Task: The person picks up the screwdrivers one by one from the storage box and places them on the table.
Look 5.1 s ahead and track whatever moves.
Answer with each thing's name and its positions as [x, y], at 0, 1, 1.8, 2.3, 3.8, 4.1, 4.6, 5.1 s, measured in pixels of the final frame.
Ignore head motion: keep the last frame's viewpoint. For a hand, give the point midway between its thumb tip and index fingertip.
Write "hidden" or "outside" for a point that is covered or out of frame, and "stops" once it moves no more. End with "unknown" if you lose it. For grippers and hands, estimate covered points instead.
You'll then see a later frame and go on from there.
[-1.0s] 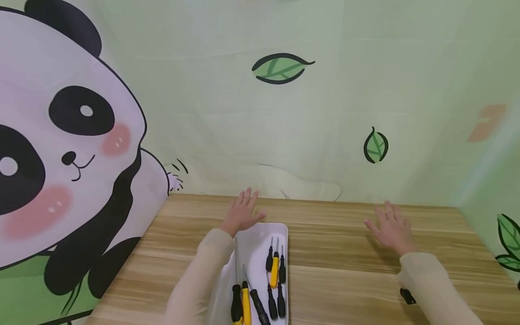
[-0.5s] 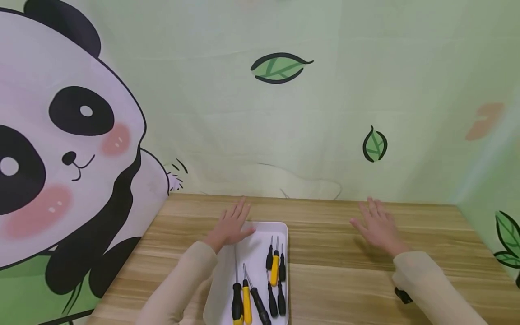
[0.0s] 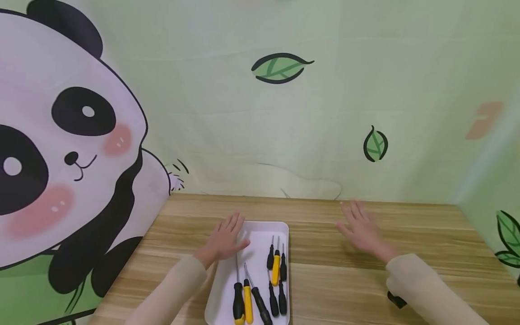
right hand: [329, 209] [292, 233] [277, 248] [271, 262] [274, 268] [274, 266] stops

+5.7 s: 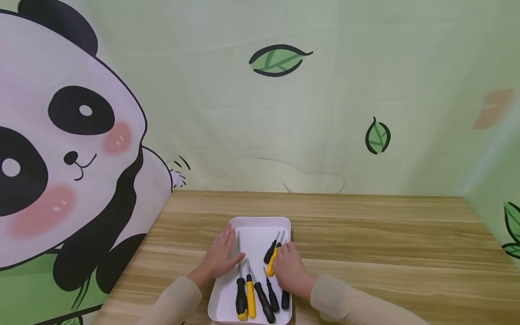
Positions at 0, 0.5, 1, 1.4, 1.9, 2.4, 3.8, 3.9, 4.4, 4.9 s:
small black screwdriver: hidden hidden [283, 248] [285, 247] [288, 249] [292, 249] [311, 250] [313, 250] stops
right hand: [277, 259] [277, 253] [278, 248] [282, 250] [287, 249] [287, 247] [304, 246] [305, 247] stops

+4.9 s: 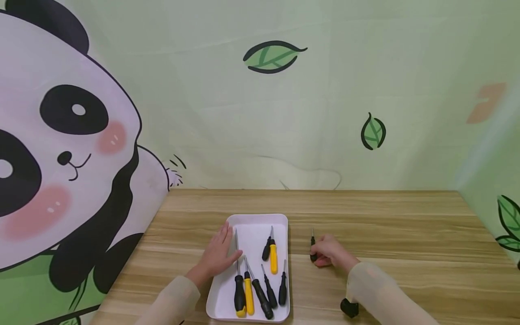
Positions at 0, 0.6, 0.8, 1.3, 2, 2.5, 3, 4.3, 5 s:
right hand: [306, 243] [307, 243] [307, 243] [309, 240] [303, 236] [286, 247] [275, 260] [269, 279] [271, 274]

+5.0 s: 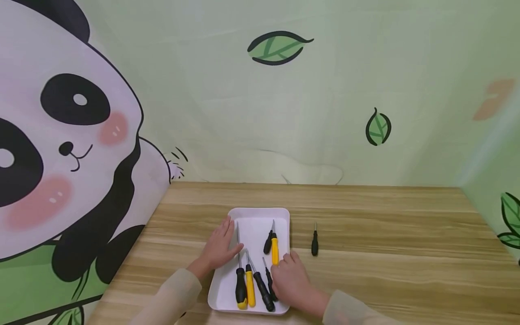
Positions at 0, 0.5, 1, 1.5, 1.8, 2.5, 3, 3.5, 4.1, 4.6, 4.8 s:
small black screwdriver: hidden hidden hidden hidden hidden [281, 272] [277, 262] [277, 257] [287, 250] [298, 249] [302, 246]
right hand: [272, 268] [271, 269] [270, 267] [268, 266] [267, 262] [268, 259] [270, 257] [270, 247] [279, 236] [290, 231] [294, 229]

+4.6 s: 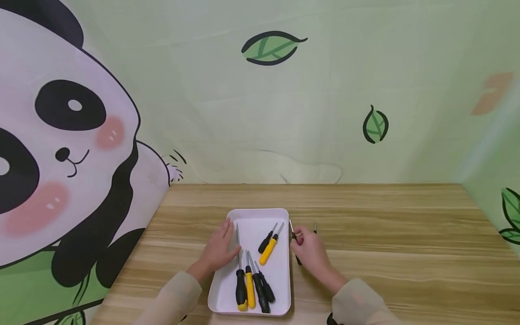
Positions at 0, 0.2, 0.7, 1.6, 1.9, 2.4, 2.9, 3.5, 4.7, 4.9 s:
small black screwdriver: [297, 249] [300, 246] [310, 244] [325, 242] stops
right hand: [289, 231] [292, 229] [301, 227] [315, 224] [316, 225] stops

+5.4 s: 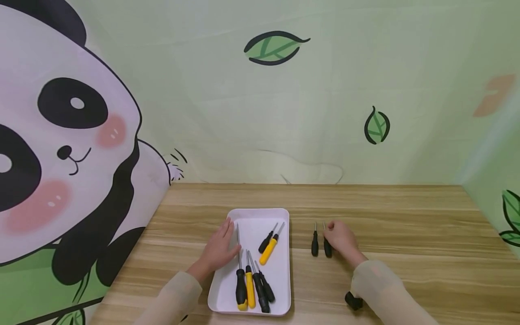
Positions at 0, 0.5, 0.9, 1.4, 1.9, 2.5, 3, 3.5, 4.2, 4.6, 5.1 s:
right hand: [319, 225] [314, 222] [304, 223] [284, 232] [274, 235] [264, 241] [263, 241] [264, 239] [264, 240] [264, 242] [265, 246]

